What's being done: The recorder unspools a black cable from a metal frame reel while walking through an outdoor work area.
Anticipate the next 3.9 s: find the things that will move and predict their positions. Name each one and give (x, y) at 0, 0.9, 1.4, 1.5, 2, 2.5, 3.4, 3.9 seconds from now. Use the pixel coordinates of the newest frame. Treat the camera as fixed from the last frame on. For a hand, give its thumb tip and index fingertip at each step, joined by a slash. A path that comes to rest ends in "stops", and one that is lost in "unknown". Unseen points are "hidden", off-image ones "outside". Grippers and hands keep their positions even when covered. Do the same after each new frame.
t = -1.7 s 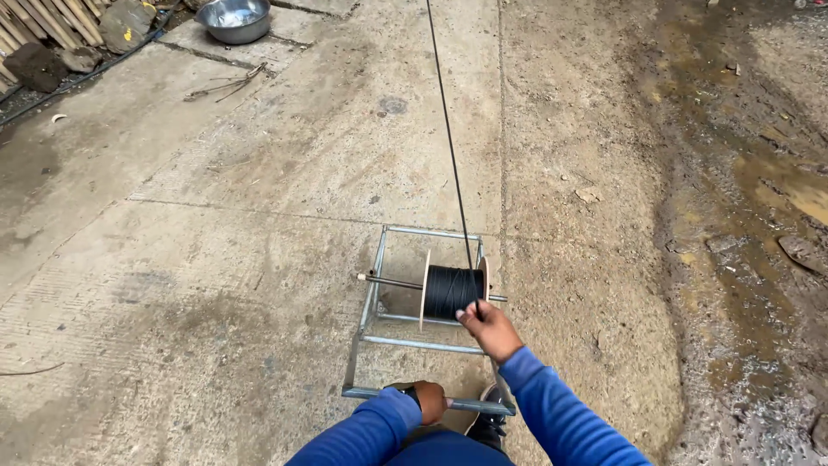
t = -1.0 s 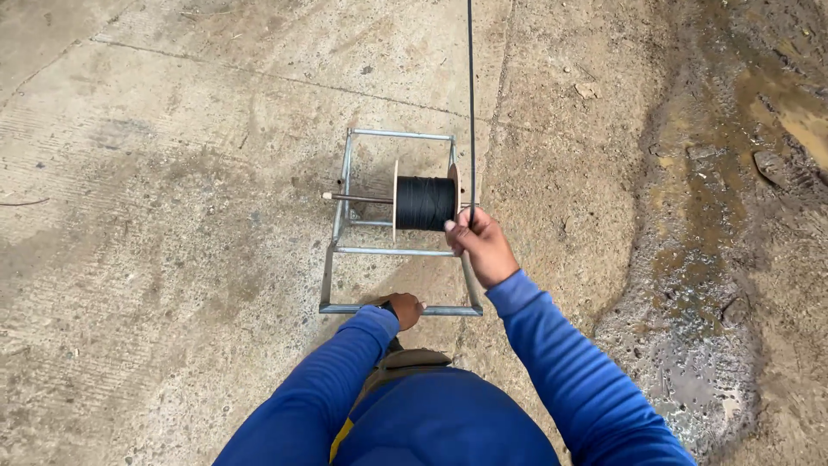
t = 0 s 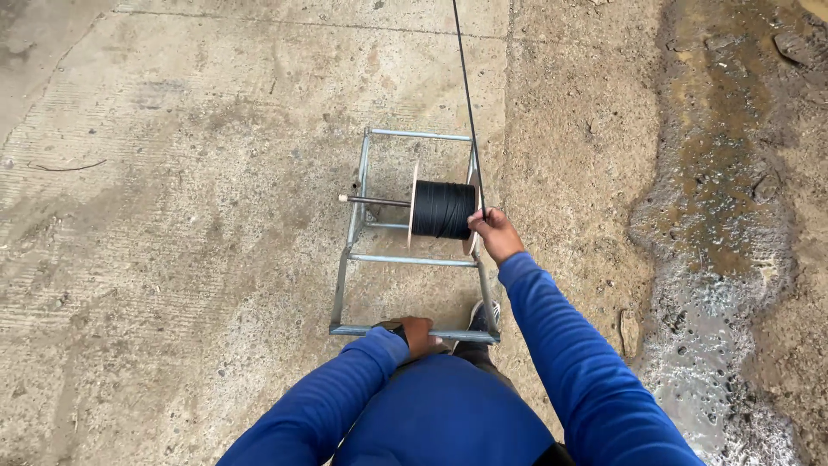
metal frame reel with cable spool: (422, 227) (423, 318) (408, 344) (404, 350) (384, 445) outside outside outside
black cable: (471, 116) (482, 97) (647, 441) outside outside outside outside outside
left hand: (440, 338)/(429, 330) (448, 438)/(439, 423) (433, 461)/(429, 449) outside/(434, 454) outside outside outside outside
right hand: (469, 217)/(473, 216) (481, 265)/(486, 269) outside/(570, 450) outside outside outside outside outside

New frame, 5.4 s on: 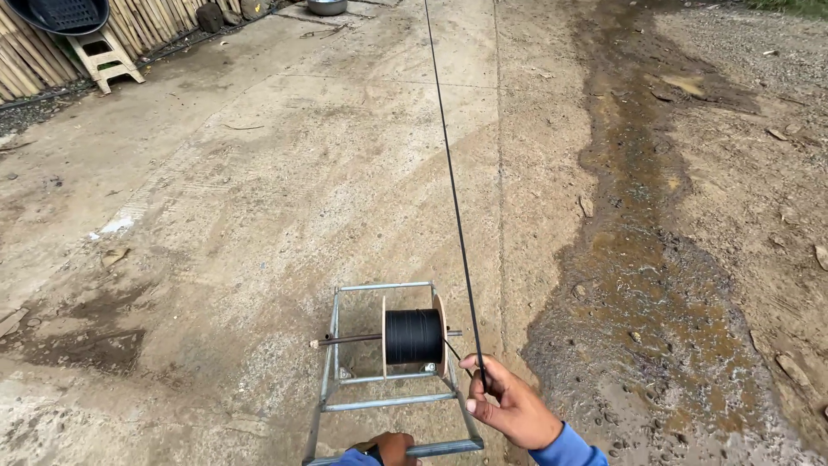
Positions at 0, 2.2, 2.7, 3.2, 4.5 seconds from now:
metal frame reel with cable spool: (395, 360) hidden outside outside hidden
black cable: (455, 201) outside outside hidden hidden
right hand: (471, 410)/(466, 370) outside outside unknown

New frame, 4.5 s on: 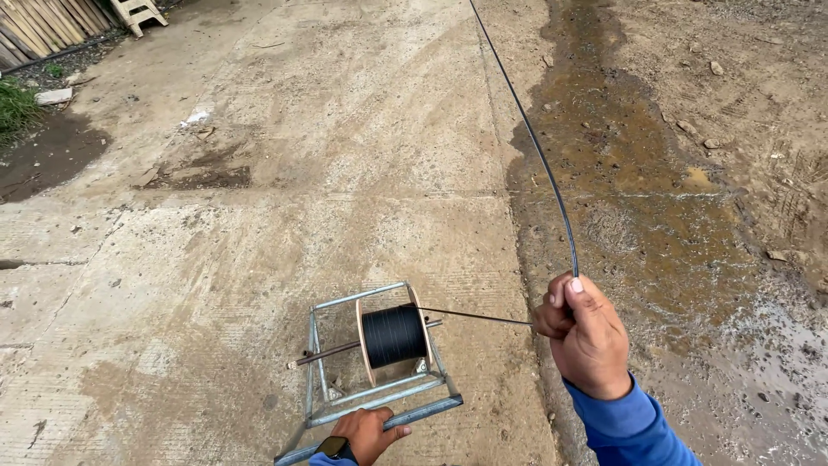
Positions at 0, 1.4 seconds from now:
metal frame reel with cable spool: (375, 360) (377, 330)
black cable: (546, 166) (436, 238)
left hand: (410, 429)/(388, 430) (380, 300)/(369, 295)
right hand: (579, 284)/(561, 303) (472, 106)/(438, 117)

